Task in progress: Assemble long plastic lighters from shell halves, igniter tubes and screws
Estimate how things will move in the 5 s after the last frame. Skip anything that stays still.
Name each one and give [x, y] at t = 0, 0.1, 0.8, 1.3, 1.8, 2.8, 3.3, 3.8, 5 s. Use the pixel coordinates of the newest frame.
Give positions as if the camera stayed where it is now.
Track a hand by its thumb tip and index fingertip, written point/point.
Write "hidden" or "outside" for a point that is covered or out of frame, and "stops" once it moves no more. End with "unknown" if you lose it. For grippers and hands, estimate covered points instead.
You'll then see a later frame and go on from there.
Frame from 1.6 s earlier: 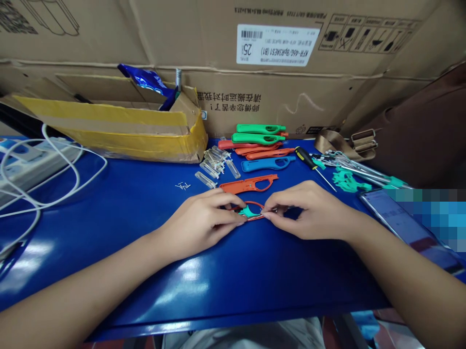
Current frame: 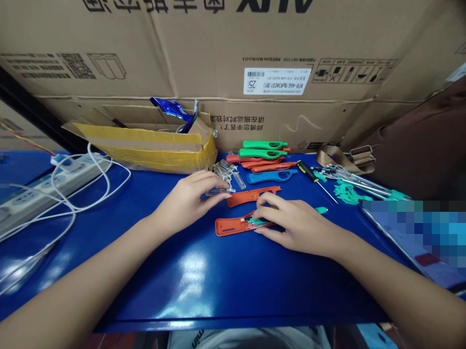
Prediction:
clear plastic gas tank: [218, 192] [222, 195] [234, 211] [237, 217] [239, 218] [239, 218] [239, 218] [240, 221] [239, 215]
left hand: [229, 195]/[229, 191] [233, 200]/[234, 195] [247, 218]/[245, 211] [247, 224]/[250, 222] [250, 226]/[253, 223] [251, 226]/[254, 223] [250, 226]/[253, 225] [250, 228]/[254, 227] [245, 219]/[254, 215]
right hand: [259, 230]/[256, 223] [258, 230]/[256, 226] [261, 224]/[258, 223] [261, 222]/[256, 224] [260, 223]/[256, 225] [260, 223]/[257, 227] [259, 224]/[254, 227] [257, 225]/[254, 230] [263, 216]/[259, 219]

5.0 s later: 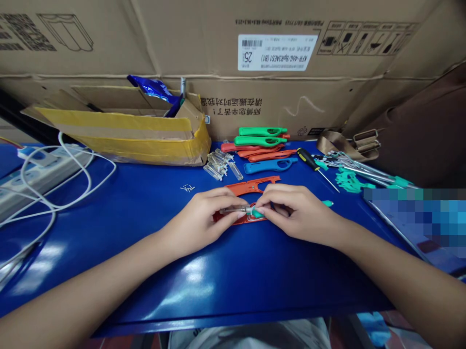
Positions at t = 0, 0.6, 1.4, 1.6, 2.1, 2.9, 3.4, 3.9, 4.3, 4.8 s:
metal igniter tube with teal ends: [323, 204] [321, 204] [320, 204] [319, 205] [316, 207] [281, 214] [282, 214] [284, 212] stops
clear plastic gas tank: [235, 208] [234, 207] [234, 210] [230, 210] [223, 219] [224, 216] [229, 216] [230, 213] stops
left hand: [242, 213]/[252, 208] [247, 210]/[252, 205] [247, 212]/[252, 207] [240, 214]/[248, 210] [226, 221]/[235, 220] [232, 221]/[236, 216] [224, 219]/[233, 216] [222, 214]/[231, 211] [224, 214]/[230, 211] [233, 216]/[244, 208]
right hand: [261, 209]/[258, 212] [256, 202]/[256, 207] [254, 205]/[256, 210] [259, 205]/[254, 201] [255, 221]/[243, 212] [262, 215]/[250, 210] [263, 217]/[263, 216] [265, 212]/[264, 215] stops

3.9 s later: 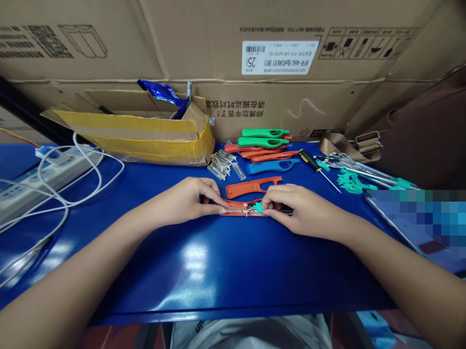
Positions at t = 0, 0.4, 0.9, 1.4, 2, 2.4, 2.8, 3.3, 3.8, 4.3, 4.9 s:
metal igniter tube with teal ends: [285, 211] [288, 212] [288, 212] [288, 214] [287, 214] [287, 212] [286, 210] [288, 204] [294, 200] [297, 201] [296, 208]
left hand: [225, 212]/[234, 209] [227, 212]/[233, 209] [236, 214]/[246, 207] [241, 218]/[255, 218] [234, 218]/[242, 210] [227, 215]/[232, 213] [230, 218]/[233, 213] [232, 215]/[236, 205] [232, 214]/[238, 207] [233, 213]/[239, 206] [237, 217]/[245, 209]
right hand: [267, 211]/[265, 214] [269, 212]/[264, 215] [268, 213]/[263, 214] [267, 213]/[261, 216] [267, 213]/[263, 214] [267, 211]/[265, 213] [267, 207]/[266, 211] [278, 192]/[274, 195] [279, 198]/[276, 202] [283, 204]/[282, 209] [282, 188]/[274, 187]

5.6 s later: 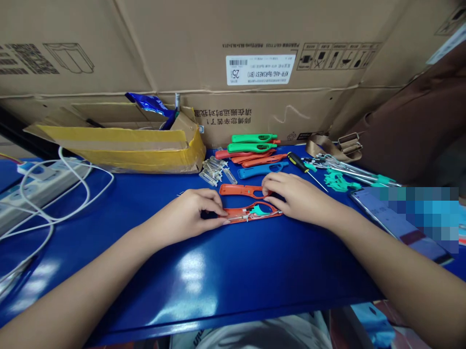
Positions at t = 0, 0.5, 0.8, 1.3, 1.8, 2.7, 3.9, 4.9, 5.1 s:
orange lighter shell half (cover): [248, 191] [249, 191] [248, 191] [248, 191] [249, 186] [248, 210] [249, 212] [245, 206] [244, 204]
metal igniter tube with teal ends: [285, 211] [288, 212] [287, 212] [286, 212] [286, 213] [287, 212] hidden [309, 197] [306, 193]
left hand: [228, 222]/[231, 221] [228, 221]/[234, 211] [231, 221]/[238, 217] [230, 222]/[237, 217] [225, 205]/[235, 188] [233, 223]/[236, 211] [232, 223]/[236, 213] [229, 220]/[235, 208] [232, 216]/[237, 207]
right hand: [265, 197]/[266, 199] [268, 200]/[263, 196] [261, 216]/[259, 219] [265, 204]/[261, 206] [267, 187]/[267, 189] [264, 218]/[257, 206] [263, 219]/[256, 207] [256, 214]/[253, 204] [255, 208]/[251, 206]

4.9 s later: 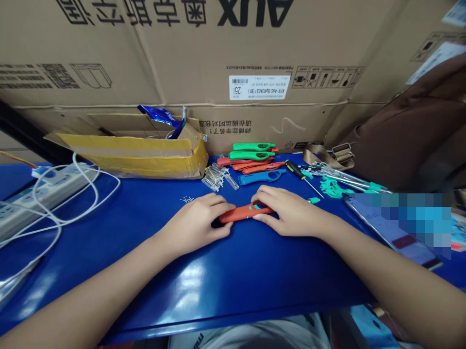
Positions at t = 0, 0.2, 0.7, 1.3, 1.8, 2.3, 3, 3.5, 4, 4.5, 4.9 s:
orange lighter shell half (base): [246, 215] [245, 213] [248, 220] [248, 206] [244, 210] [239, 206] [239, 210] [239, 208] [241, 215] stops
orange lighter shell half (cover): [246, 210] [245, 208] [248, 216] [248, 201] [244, 206] [239, 202] [239, 206] [239, 213] [241, 221] [244, 222] [242, 214]
metal igniter tube with teal ends: [306, 202] [303, 198] [311, 210] hidden hidden hidden hidden hidden [308, 199] [309, 204] hidden
left hand: [230, 223]/[237, 212] [234, 219]/[238, 210] [239, 223]/[245, 218] [225, 211]/[231, 204] [232, 217]/[236, 205] [227, 211]/[232, 206] [231, 216]/[233, 211] [237, 214]/[229, 224] [243, 224]/[246, 222] [241, 229]/[251, 221] [232, 226]/[241, 218]
right hand: [256, 217]/[253, 209] [255, 211]/[252, 210] [250, 221]/[250, 221] [266, 208]/[264, 207] [261, 213]/[266, 212] [263, 207]/[273, 210] [261, 214]/[261, 208] [260, 210]/[266, 211] [258, 217]/[244, 211] [254, 220]/[251, 223] [263, 220]/[258, 216]

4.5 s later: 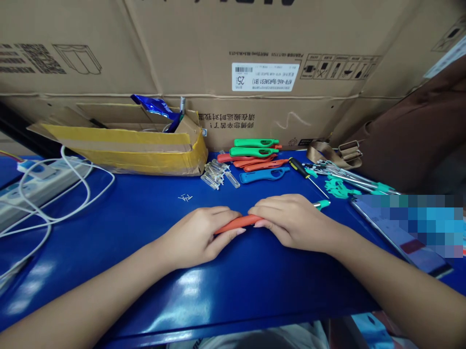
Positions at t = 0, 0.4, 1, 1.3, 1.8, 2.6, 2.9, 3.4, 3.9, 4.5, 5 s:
orange lighter shell half (base): [245, 220] [243, 219] [242, 213] [239, 213] [245, 212] [249, 216] [253, 220] [251, 220] [240, 224] [256, 222] [257, 222]
orange lighter shell half (cover): [245, 223] [243, 215] [242, 209] [239, 208] [245, 208] [249, 212] [253, 216] [251, 217] [241, 221] [257, 218] [257, 219]
metal igniter tube with teal ends: [315, 206] hidden hidden hidden hidden [300, 203] [303, 204] [288, 207] [297, 206] [294, 207] hidden
black and yellow screwdriver: [307, 175] [307, 175] [307, 175] [307, 175] [307, 175] [301, 170] [300, 170] [261, 171] [203, 199] [257, 172] [259, 180]
small silver screw: hidden hidden hidden hidden hidden hidden hidden hidden [174, 200] [212, 178] [221, 187]
left hand: [242, 231]/[252, 222] [232, 228]/[242, 219] [231, 220]/[240, 211] [233, 221]/[239, 214] [231, 221]/[236, 206] [228, 224]/[237, 211] [232, 230]/[241, 216] [230, 229]/[236, 218] [230, 233]/[234, 226] [239, 235]/[242, 223] [224, 200]/[222, 188]
right hand: [256, 222]/[252, 224] [265, 222]/[260, 217] [266, 216]/[272, 214] [266, 211]/[274, 214] [274, 205]/[278, 206] [295, 170]/[294, 160] [300, 168]/[296, 158] [258, 176]/[260, 165] [222, 205]/[216, 193] [276, 166]/[275, 160] [282, 170]/[284, 168]

